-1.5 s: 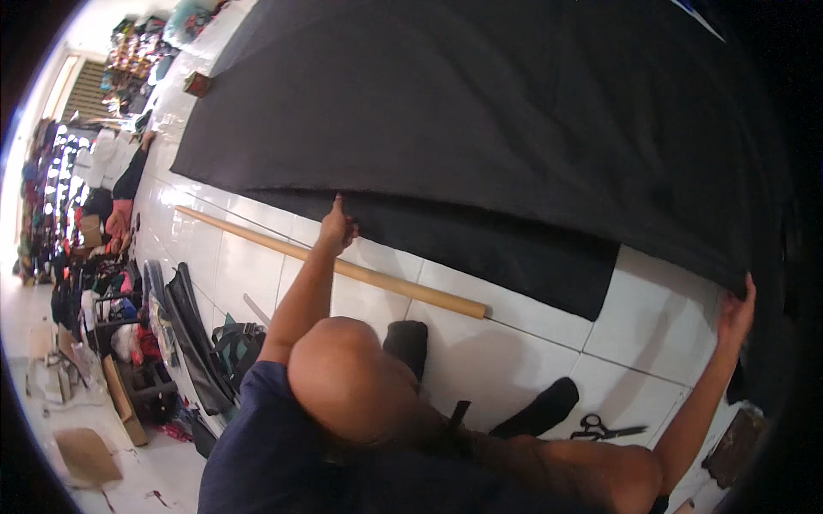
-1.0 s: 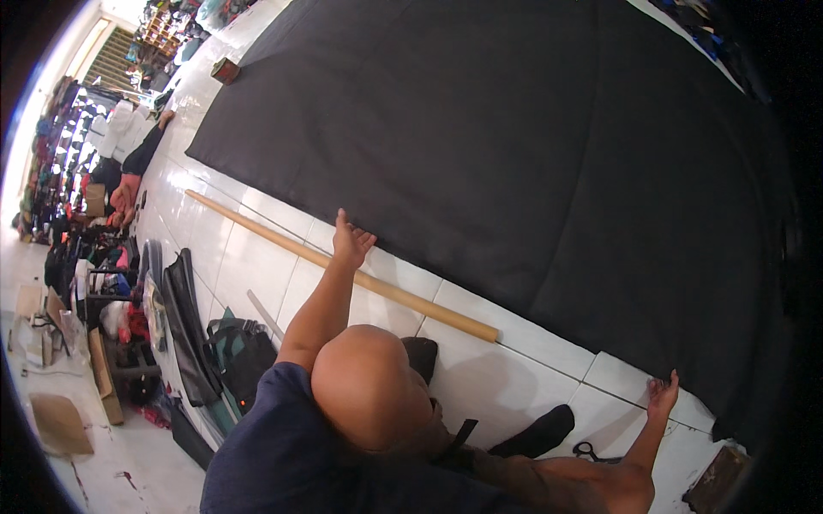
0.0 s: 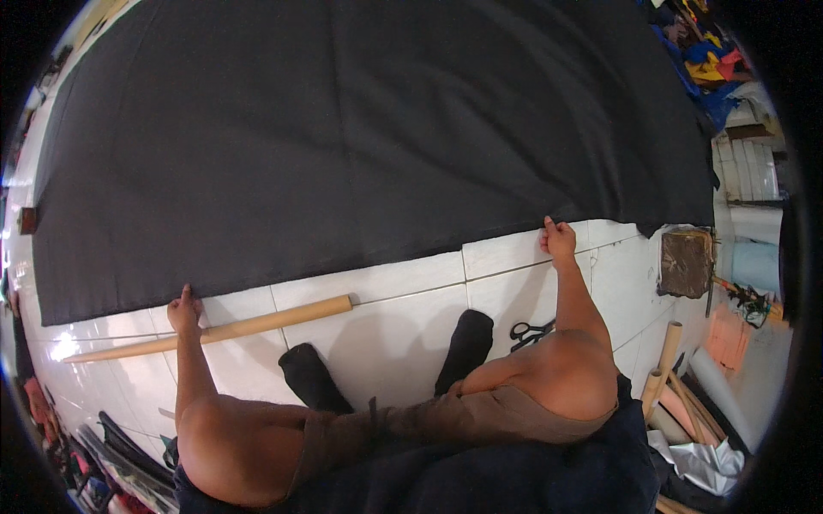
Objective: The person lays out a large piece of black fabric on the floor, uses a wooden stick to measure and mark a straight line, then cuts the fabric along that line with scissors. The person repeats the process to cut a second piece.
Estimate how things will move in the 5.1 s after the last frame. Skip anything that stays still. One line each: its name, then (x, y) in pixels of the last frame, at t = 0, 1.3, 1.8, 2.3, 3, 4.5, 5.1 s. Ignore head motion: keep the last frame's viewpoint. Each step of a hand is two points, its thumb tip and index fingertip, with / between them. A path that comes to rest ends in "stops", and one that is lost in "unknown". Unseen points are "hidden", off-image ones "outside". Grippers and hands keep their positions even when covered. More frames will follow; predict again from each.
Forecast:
large black fabric sheet: (360, 128) (236, 121) stops
long tan stick: (216, 334) (216, 334) (216, 334) (196, 338) (143, 151) (109, 289) (91, 301)
left hand: (185, 284)/(183, 301) (260, 294)/(251, 264) (249, 279)/(233, 253) (177, 335)/(173, 356) (193, 312)/(177, 318) (194, 317)/(177, 323) (200, 319)/(184, 324)
right hand: (546, 216)/(549, 230) (531, 182)/(550, 169) (422, 261)/(415, 228) (333, 278)/(311, 246) (244, 176)/(239, 151) (178, 275)/(160, 257) (143, 293)/(130, 274)

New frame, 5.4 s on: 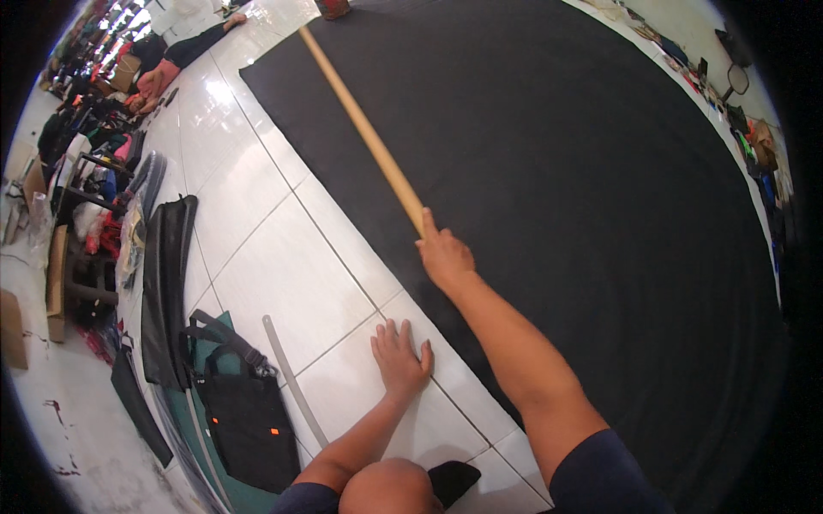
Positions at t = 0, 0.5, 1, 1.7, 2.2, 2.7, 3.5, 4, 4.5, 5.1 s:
long tan stick: (373, 141) (447, 157) (462, 318) (667, 244) (676, 225) (605, 191) (549, 69) (568, 58) (638, 106) (712, 298)
left hand: (425, 343)/(404, 321) (421, 341)/(401, 320) (398, 323)/(384, 309) unknown
right hand: (419, 242)/(430, 211) (524, 296)/(535, 265) (539, 421)/(549, 397) (647, 376)/(661, 361) (671, 355)/(686, 333) (635, 276)/(641, 255) (611, 135)/(609, 118) (604, 106)/(604, 94) (660, 183)/(667, 170) (682, 401)/(697, 388)

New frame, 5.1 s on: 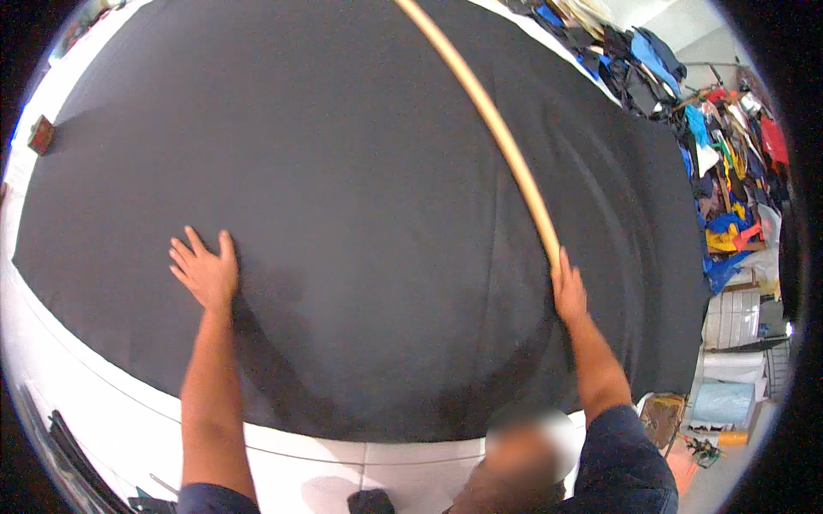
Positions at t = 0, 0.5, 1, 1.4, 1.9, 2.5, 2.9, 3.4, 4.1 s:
long tan stick: (512, 154) (448, 268) (610, 252) (476, 281) (435, 261) (594, 306) (602, 330) (608, 278) (503, 286)
left hand: (220, 237)/(183, 231) (272, 283)/(238, 256) (446, 417)/(440, 385) (425, 445)/(432, 436) (355, 386)/(332, 357) (357, 386)/(339, 358) (443, 411)/(433, 380) (446, 409)/(432, 378) (468, 428)/(461, 398)
right hand: (550, 271)/(559, 248) (527, 372)/(532, 353) (589, 310)/(598, 297) (447, 312)/(470, 277) (416, 324)/(431, 295) (574, 334)/(592, 319) (496, 391)/(507, 363) (575, 356)/(592, 348) (533, 356)/(536, 332)

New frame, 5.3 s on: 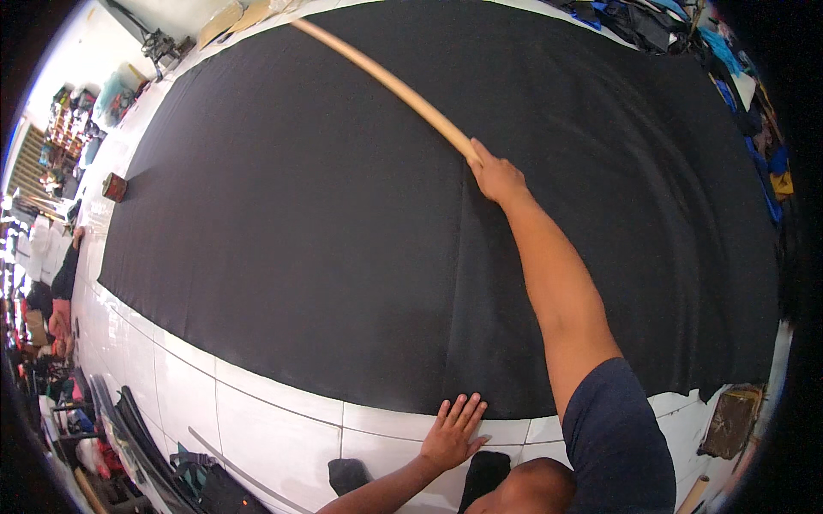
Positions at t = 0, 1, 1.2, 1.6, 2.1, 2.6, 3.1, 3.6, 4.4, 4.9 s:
long tan stick: (418, 105) (636, 219) (576, 251) (364, 398) (290, 438) (293, 429) stops
black tailor scissors: (605, 486) (605, 486) (605, 486) (605, 486) (605, 486) (605, 486) (586, 491) (541, 465) (544, 454) (541, 452)
left hand: (487, 438)/(482, 404) (479, 433)/(482, 399) (461, 427)/(463, 405) (278, 388)/(286, 384) (254, 417)/(239, 429) (495, 420)/(508, 391) (502, 414)/(511, 403) (507, 412)/(513, 403) stops
right hand: (471, 161)/(472, 139) (632, 325)/(646, 305) (586, 354)/(600, 328) (433, 418)/(424, 402) (484, 400)/(498, 369) (556, 465)/(571, 464) (547, 491)/(558, 497) (509, 501)/(507, 500) (501, 470)/(506, 477) (499, 472)/(503, 476)

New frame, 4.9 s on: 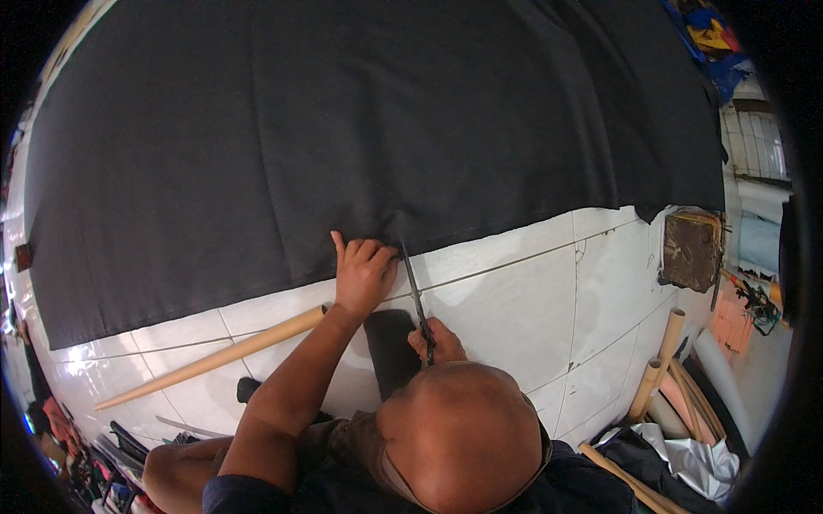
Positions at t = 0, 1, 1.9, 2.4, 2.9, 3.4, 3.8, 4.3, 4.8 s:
black tailor scissors: (417, 298) (409, 270) (405, 242) (402, 214) (396, 186) (392, 151) (388, 148) (363, 69) (347, 16)
left hand: (391, 263)/(393, 254) (391, 264)/(393, 256) (381, 290)/(388, 257) (382, 294)/(386, 261) (382, 292)/(387, 260) (401, 296)/(397, 250) (407, 295)/(402, 248) (399, 297)/(404, 254) (399, 302)/(408, 263)
right hand: (411, 335)/(420, 339) (405, 306)/(414, 316) (389, 272)/(401, 284) (383, 243)/(394, 262) (373, 214)/(384, 236) (368, 181)/(381, 210) (369, 178)/(380, 208) (353, 118)/(369, 144) (333, 57)/(350, 80)

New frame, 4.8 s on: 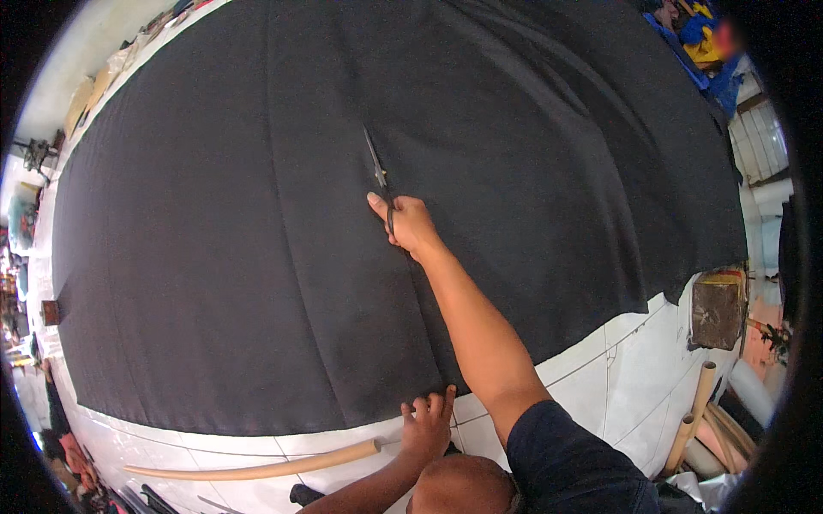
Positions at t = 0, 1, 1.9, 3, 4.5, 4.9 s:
black tailor scissors: (381, 177) (359, 131) (360, 109) (342, 43) outside outside
left hand: (443, 423)/(451, 389) (386, 214)/(354, 180) (401, 244)/(368, 213) (319, 71)/(301, 64) (324, 70)/(297, 62) (328, 74)/(301, 65)
right hand: (366, 195)/(386, 220) (347, 143)/(362, 168) (344, 123)/(361, 150) (329, 53)/(345, 71) (316, 3)/(328, 13) outside

